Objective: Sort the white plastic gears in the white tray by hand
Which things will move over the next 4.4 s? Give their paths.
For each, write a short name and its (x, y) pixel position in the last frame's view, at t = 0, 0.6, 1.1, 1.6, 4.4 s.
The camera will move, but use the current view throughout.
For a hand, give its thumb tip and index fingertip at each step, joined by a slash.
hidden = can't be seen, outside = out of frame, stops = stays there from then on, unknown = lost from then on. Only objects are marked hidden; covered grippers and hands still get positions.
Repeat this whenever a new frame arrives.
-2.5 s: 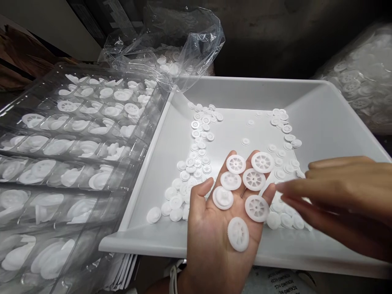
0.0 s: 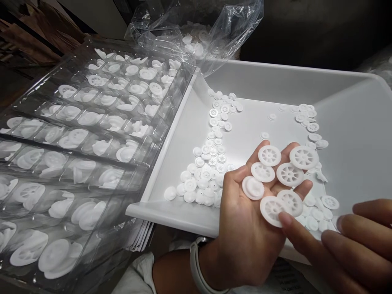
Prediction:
left hand: (254, 155)/(272, 140) (248, 157)/(268, 140) (244, 156)/(263, 137) (259, 153)/(304, 146) (254, 163)/(264, 144)
right hand: (309, 240)/(297, 249) (276, 276)/(272, 261) (298, 236)/(291, 246) (282, 207)/(264, 193) unknown

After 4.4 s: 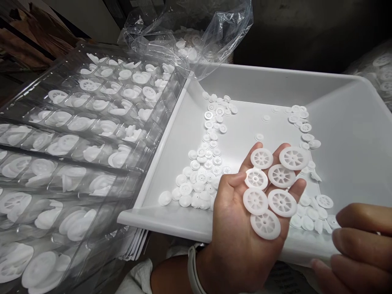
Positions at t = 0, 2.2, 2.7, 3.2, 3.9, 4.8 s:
handful of white plastic gears: (273, 189) (263, 190) (262, 188) (306, 198) (313, 209) (312, 208)
left hand: (247, 166)/(256, 146) (232, 165)/(247, 149) (230, 166)/(247, 144) unknown

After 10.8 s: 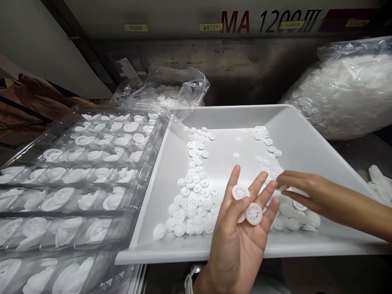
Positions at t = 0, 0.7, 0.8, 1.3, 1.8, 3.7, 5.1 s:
white spoked plastic gear: hidden (256, 185) (256, 185) (254, 184) (255, 189) (271, 171) (256, 185)
left hand: (249, 190)/(236, 170) (234, 188)/(235, 170) (235, 188)/(235, 172) (237, 188)/(234, 171) (235, 189)/(232, 174) (238, 196)/(232, 169) (228, 185)/(235, 171)
right hand: (281, 193)/(277, 193) (260, 202)/(254, 189) (259, 198)/(255, 185) (259, 196)/(257, 180) (259, 194)/(259, 168) (270, 172)/(273, 165) (269, 234)/(254, 232)

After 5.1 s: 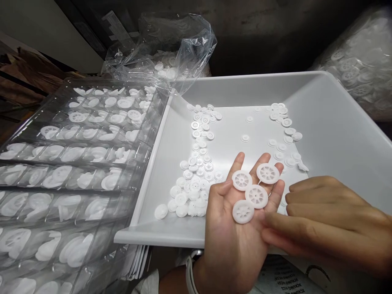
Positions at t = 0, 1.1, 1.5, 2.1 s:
small handful of white plastic gears: (247, 196) (256, 200) (255, 197) (255, 196)
white spoked plastic gear: (268, 173) (281, 184) (276, 181) (274, 178)
left hand: (233, 172)/(243, 156) (252, 200)/(259, 154) (249, 201)/(253, 155) (247, 198)/(250, 159)
right hand: (280, 234)/(261, 229) (281, 258)/(250, 214) (285, 234)/(253, 222) (274, 225)/(262, 219)

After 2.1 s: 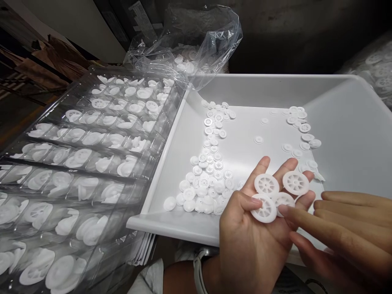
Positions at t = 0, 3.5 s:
left hand: (266, 200)/(267, 161) (306, 206)/(292, 146)

